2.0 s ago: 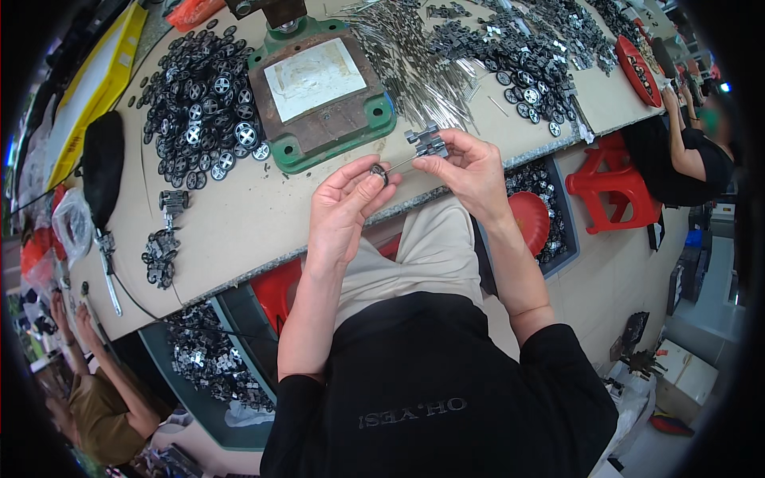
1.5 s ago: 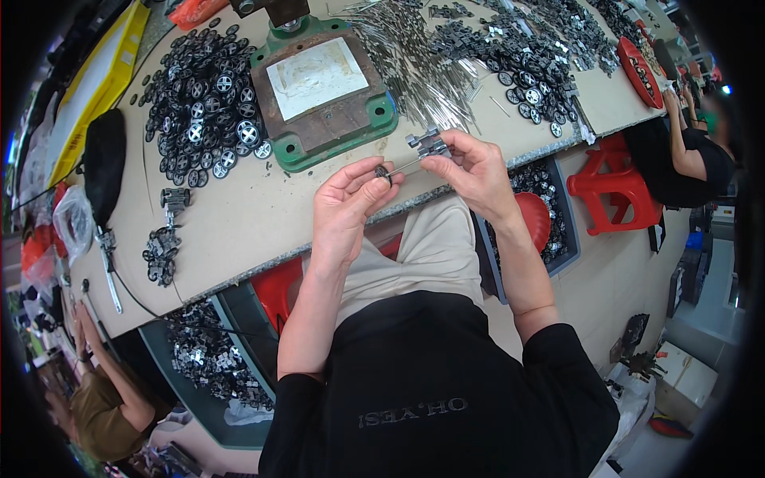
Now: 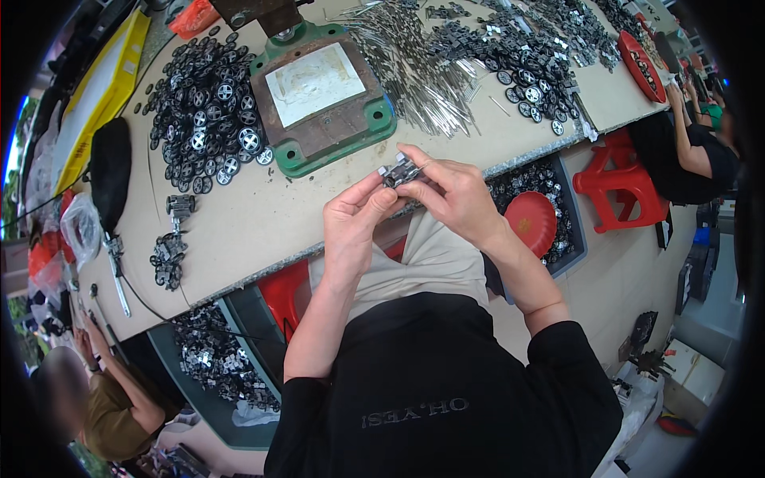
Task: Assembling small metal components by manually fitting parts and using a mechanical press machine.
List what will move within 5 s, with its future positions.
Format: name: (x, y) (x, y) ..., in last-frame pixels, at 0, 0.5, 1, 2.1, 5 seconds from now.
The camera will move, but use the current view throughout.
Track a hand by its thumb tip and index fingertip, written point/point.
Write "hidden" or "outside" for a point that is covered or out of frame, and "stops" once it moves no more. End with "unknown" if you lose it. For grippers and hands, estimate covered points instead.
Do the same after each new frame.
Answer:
black spoked toy wheel: (388, 188) (384, 196) (388, 196) (391, 197) (387, 111)
small grey metal chassis piece: (400, 172) (398, 176) (404, 176) (408, 187) (347, 124)
black spoked toy wheel: hidden (511, 94) (484, 94) (433, 187) (386, 91)
left hand: (385, 190)/(389, 172) (371, 189)/(385, 175) (377, 188)/(391, 173) (385, 200)/(393, 179) (306, 83)/(295, 71)
right hand: (411, 185)/(404, 156) (515, 96)/(517, 86) (496, 96)/(488, 87) (436, 190)/(427, 166) unknown

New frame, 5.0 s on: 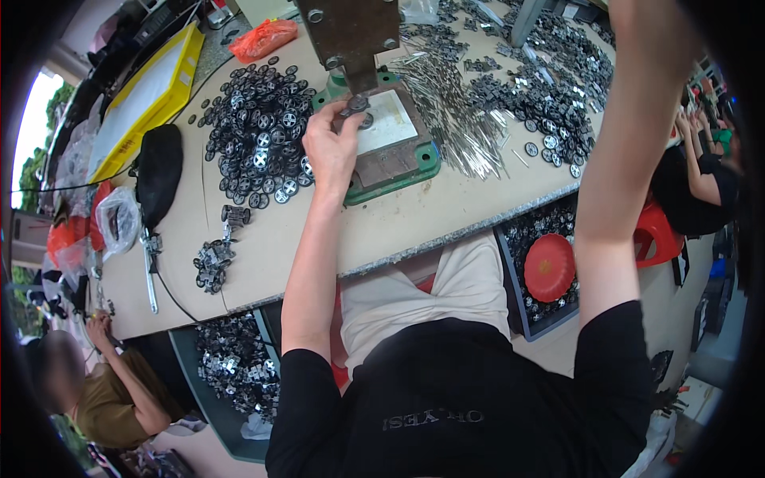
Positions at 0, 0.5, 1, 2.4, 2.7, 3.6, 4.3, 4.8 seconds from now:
black spoked toy wheel: (363, 121) (159, 309) hidden hidden hidden hidden hidden hidden
small grey metal chassis piece: (357, 112) (149, 301) (158, 285) stops
black spoked toy wheel: (357, 104) (134, 313) hidden hidden hidden hidden hidden hidden
black spoked toy wheel: hidden hidden hidden hidden hidden hidden (430, 94) (418, 127)
left hand: (283, 118)/(265, 114) (141, 315)/(113, 313) (235, 215)/(221, 197) (355, 189)/(348, 169) (354, 189)/(349, 168) (363, 191)/(354, 170) (354, 190)/(347, 172) (356, 191)/(350, 171)

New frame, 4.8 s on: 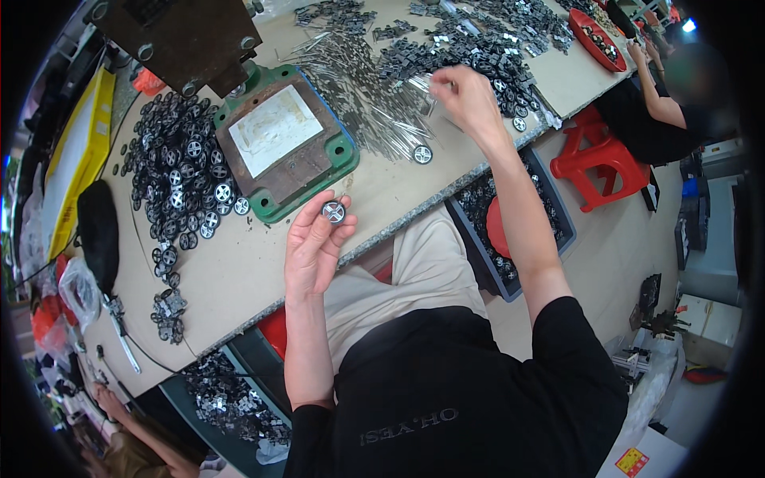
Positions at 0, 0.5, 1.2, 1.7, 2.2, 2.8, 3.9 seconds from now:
black spoked toy wheel: (333, 212) (340, 212) (351, 211) (355, 213) (356, 224) stops
thin steel axle: (343, 200) (351, 199) (372, 196) (371, 197) (373, 212) (384, 210) (380, 202)
small grey metal chassis piece: hidden (415, 100) (389, 176) (382, 172) (392, 189) (385, 202) (369, 206)
left hand: (320, 218)/(327, 191) (331, 215)/(336, 191) (349, 216)/(348, 193) (353, 218)/(353, 196) (350, 224)/(347, 202) (357, 222)/(355, 201) (352, 223)/(356, 203)
right hand: (433, 93)/(432, 84) (421, 88)/(412, 85) (387, 163)/(376, 159) (382, 188)/(367, 154) (391, 205)/(383, 188) (384, 218)/(385, 199) (389, 209)/(379, 191)

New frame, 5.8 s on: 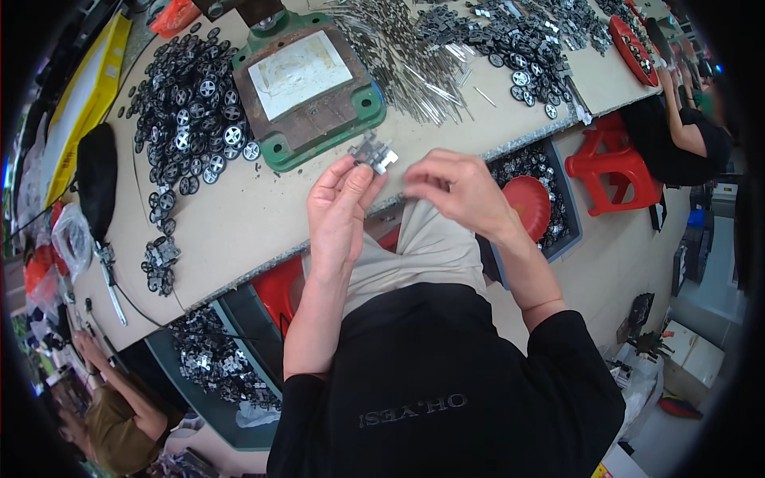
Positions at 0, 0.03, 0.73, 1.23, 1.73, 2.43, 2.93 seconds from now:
black spoked toy wheel: hidden hidden hidden (359, 173) (360, 173) (376, 178) (377, 176)
thin steel axle: hidden hidden (373, 148) (373, 154) (373, 155) (403, 161) (407, 161)
small grey metal chassis piece: (373, 153) (370, 152) (369, 152) (369, 156) (371, 157) (389, 163) (391, 164)
black spoked toy wheel: hidden hidden (516, 76) (492, 77) (480, 89) (414, 151) (420, 153)
left hand: (360, 172)/(358, 156) (358, 171)/(356, 155) (355, 169)/(360, 151) (355, 172)/(359, 152) (355, 172)/(360, 155) (373, 178)/(374, 162) (376, 181)/(376, 163)
right hand: (415, 188)/(411, 176) (410, 198)/(409, 190) (521, 80)/(524, 71) (500, 81)/(503, 70) (488, 99)/(479, 77) (424, 161)/(404, 137) (429, 166)/(410, 143)

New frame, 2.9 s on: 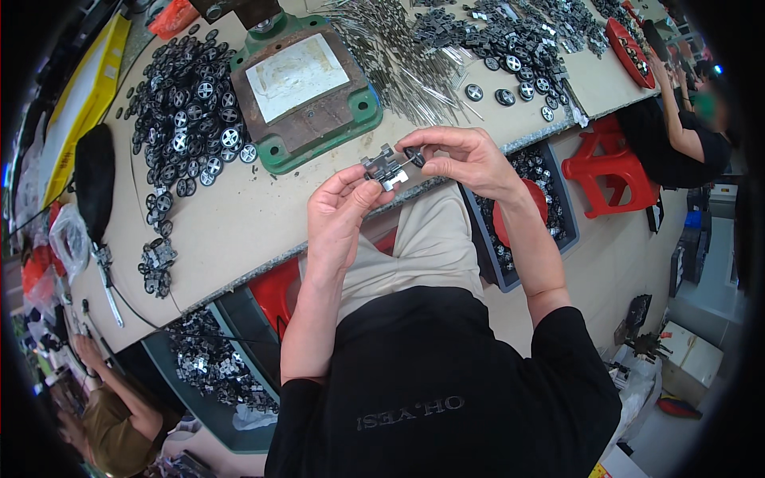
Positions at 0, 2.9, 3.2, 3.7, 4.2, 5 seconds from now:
small grey metal chassis piece: (386, 167) (117, 224) hidden hidden hidden hidden
black spoked toy wheel: (415, 155) (113, 219) hidden hidden hidden hidden
thin steel axle: hidden hidden hidden hidden (428, 93) (416, 80)
left hand: (371, 184)/(371, 166) (119, 226)/(108, 218) (145, 220)/(122, 217) (230, 137)/(217, 129) (230, 139)/(224, 130) (226, 153)/(218, 136)

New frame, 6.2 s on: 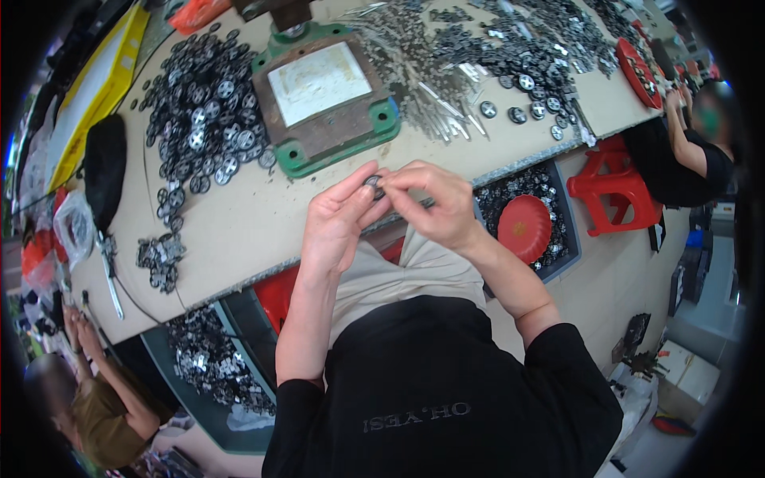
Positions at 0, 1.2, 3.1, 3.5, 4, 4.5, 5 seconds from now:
small grey metal chassis piece: hidden hidden (406, 152) (408, 152) (411, 156) (411, 159) (408, 167)
left hand: (368, 188)/(374, 163) (349, 182)/(361, 158) unknown
right hand: (393, 187)/(392, 180) (442, 111)/(439, 100) (422, 160)/(416, 143) (419, 164)/(419, 141) (422, 172)/(425, 154) (421, 176)/(422, 155) (418, 182)/(422, 162)

